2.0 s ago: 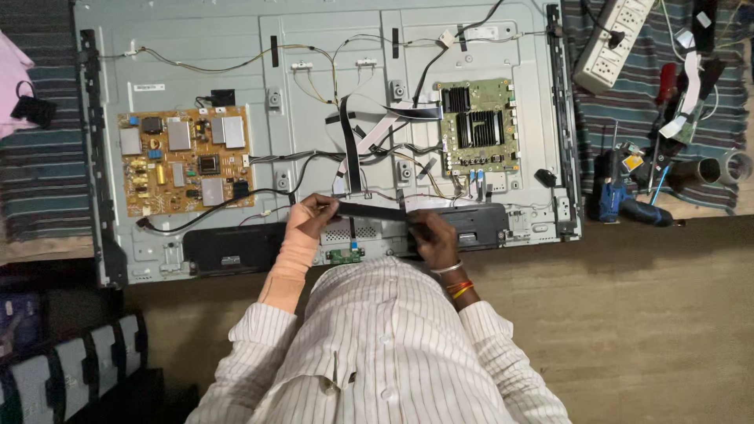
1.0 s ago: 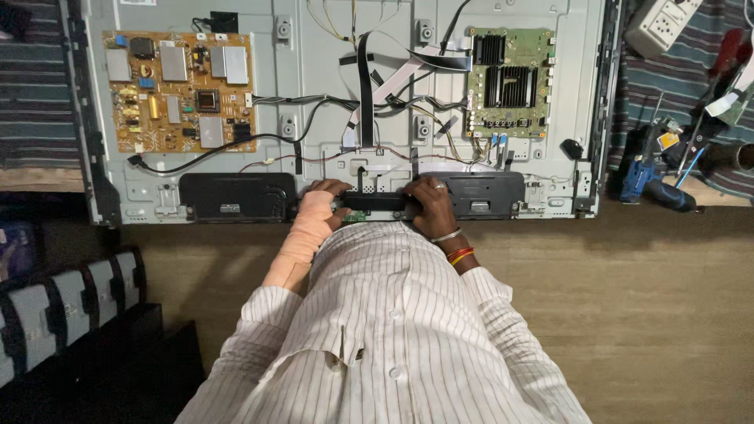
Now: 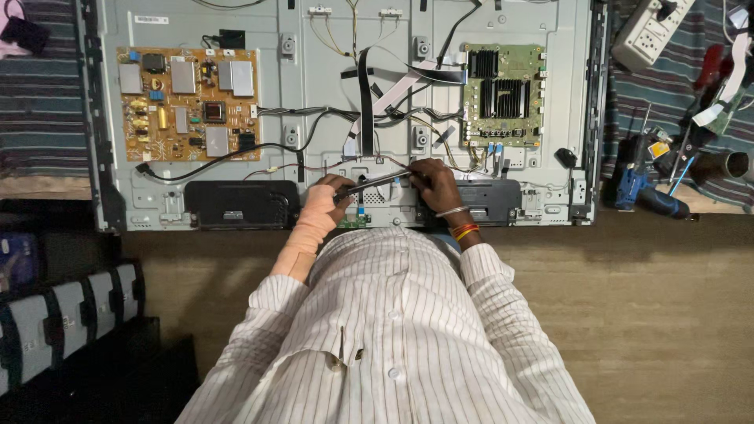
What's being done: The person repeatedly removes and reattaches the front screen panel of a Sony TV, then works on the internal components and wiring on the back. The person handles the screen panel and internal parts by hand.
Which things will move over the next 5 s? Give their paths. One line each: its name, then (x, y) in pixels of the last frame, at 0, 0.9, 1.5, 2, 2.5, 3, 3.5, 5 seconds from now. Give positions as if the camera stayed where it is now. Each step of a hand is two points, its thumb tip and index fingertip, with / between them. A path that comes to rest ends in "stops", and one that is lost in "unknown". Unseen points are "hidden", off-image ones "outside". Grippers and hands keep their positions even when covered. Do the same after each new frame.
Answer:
long black plastic strip: (373, 183) (383, 180) (387, 180) (391, 189) (389, 189) (387, 187) stops
small black button module: (565, 158) (565, 158) (565, 158) (565, 158) (565, 158) (565, 158) (574, 187) (571, 187)
left hand: (350, 201)/(352, 184) (351, 198)/(359, 178) (370, 205)/(368, 183) (371, 214)/(372, 187) (373, 221)/(372, 181) (427, 215)/(414, 190) (505, 234)/(499, 208) (520, 240)/(511, 213)
right hand: (412, 178)/(410, 167) (420, 176)/(414, 162) (433, 176)/(430, 163) (445, 179)/(445, 170) (471, 191)/(473, 183) (557, 165)/(573, 147) (559, 192)/(575, 175) (553, 195)/(565, 177)

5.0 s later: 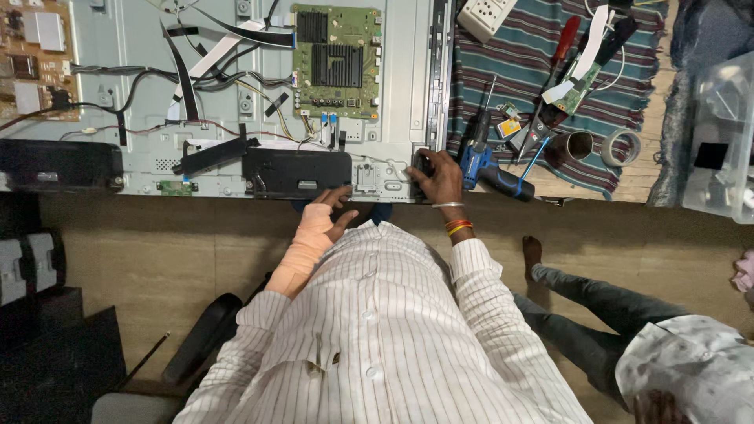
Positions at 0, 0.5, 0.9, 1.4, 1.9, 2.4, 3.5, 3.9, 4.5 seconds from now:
left hand: (356, 215)/(350, 187) (356, 215)/(350, 188) (355, 216)/(349, 189) (354, 216)/(347, 193) (341, 209)/(333, 187) (334, 207)/(328, 186) (333, 200)/(326, 181) (344, 198)/(336, 180) (222, 174)/(207, 152)
right hand: (408, 172)/(423, 153) (408, 180)/(425, 156) (413, 180)/(424, 169) (423, 179)/(428, 171) (408, 176)/(410, 168) (373, 185)/(369, 178) (411, 169)/(414, 165) (428, 160)/(431, 156) (441, 145)/(445, 139)

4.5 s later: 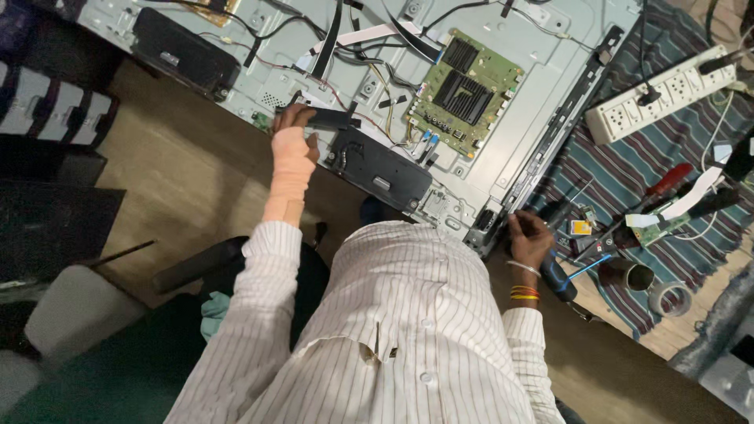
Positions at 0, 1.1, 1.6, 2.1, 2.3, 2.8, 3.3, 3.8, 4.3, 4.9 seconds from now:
left hand: (317, 138)/(317, 114) (300, 113)/(307, 94) (301, 116)/(308, 94) (302, 122)/(306, 97) (302, 121)/(305, 96) (303, 133)/(306, 106) (402, 201)/(412, 186) (432, 232)/(440, 219) (434, 240)/(436, 225) (439, 242)/(460, 229)
right hand: (511, 213)/(518, 210) (517, 210)/(526, 207) (518, 211)/(525, 209) (518, 211)/(525, 208) (518, 211)/(525, 209) (517, 211)/(525, 210) (526, 202)/(535, 200) (603, 154)/(625, 143) (607, 124)/(667, 88) (586, 161)/(624, 140)

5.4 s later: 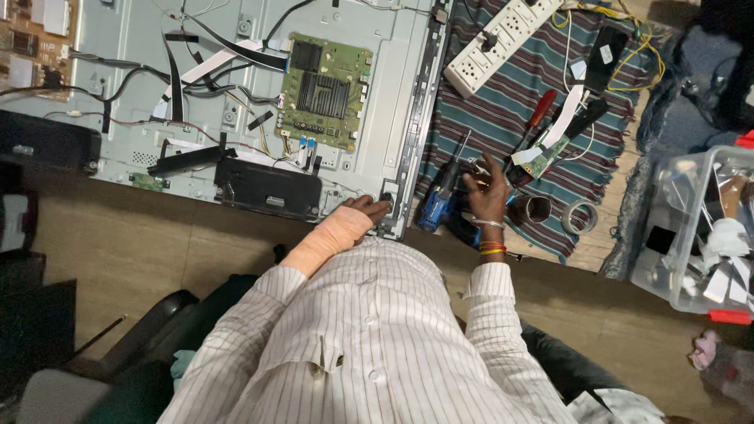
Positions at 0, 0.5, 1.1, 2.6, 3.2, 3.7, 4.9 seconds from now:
left hand: (358, 232)/(387, 211) (362, 230)/(389, 207) (372, 225)/(385, 206) (377, 230)/(387, 210) (370, 235)/(367, 233) (385, 223)/(386, 217) (382, 224)/(384, 219)
right hand: (463, 176)/(484, 151) (452, 172)/(467, 150) (457, 105)/(477, 75) (434, 111)/(454, 78) (374, 226)/(373, 204) (383, 216)/(379, 203) (383, 214)/(377, 205)

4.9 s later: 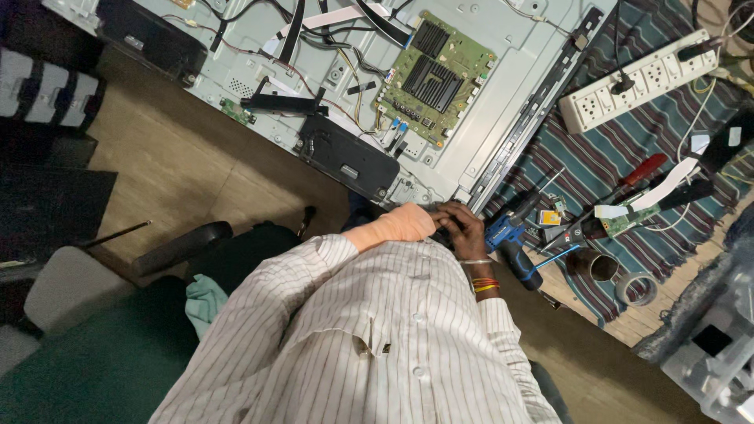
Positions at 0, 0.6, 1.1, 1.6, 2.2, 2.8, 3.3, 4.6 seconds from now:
left hand: (434, 227)/(436, 222) (425, 228)/(432, 223) (415, 225)/(435, 212) (426, 219)/(444, 206) (412, 222)/(438, 205) (412, 228)/(436, 209) (414, 225)/(431, 211) (415, 226)/(430, 214)

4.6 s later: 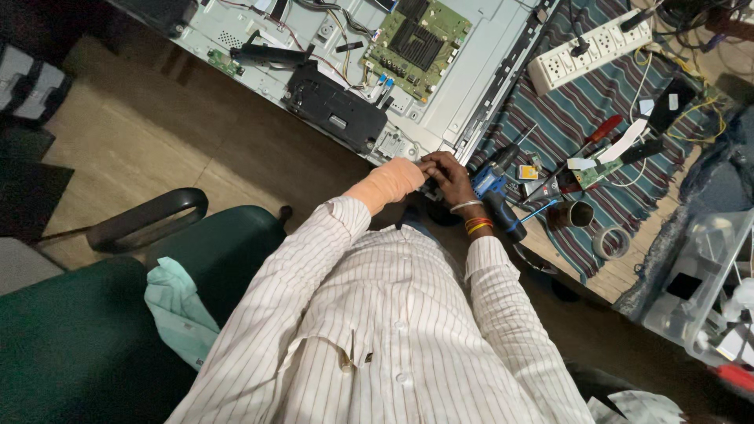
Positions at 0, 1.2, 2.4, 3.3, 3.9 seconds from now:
left hand: (400, 189)/(414, 178) (401, 187)/(424, 175) (400, 195)/(422, 174) (401, 192)/(428, 166) (399, 192)/(425, 165)

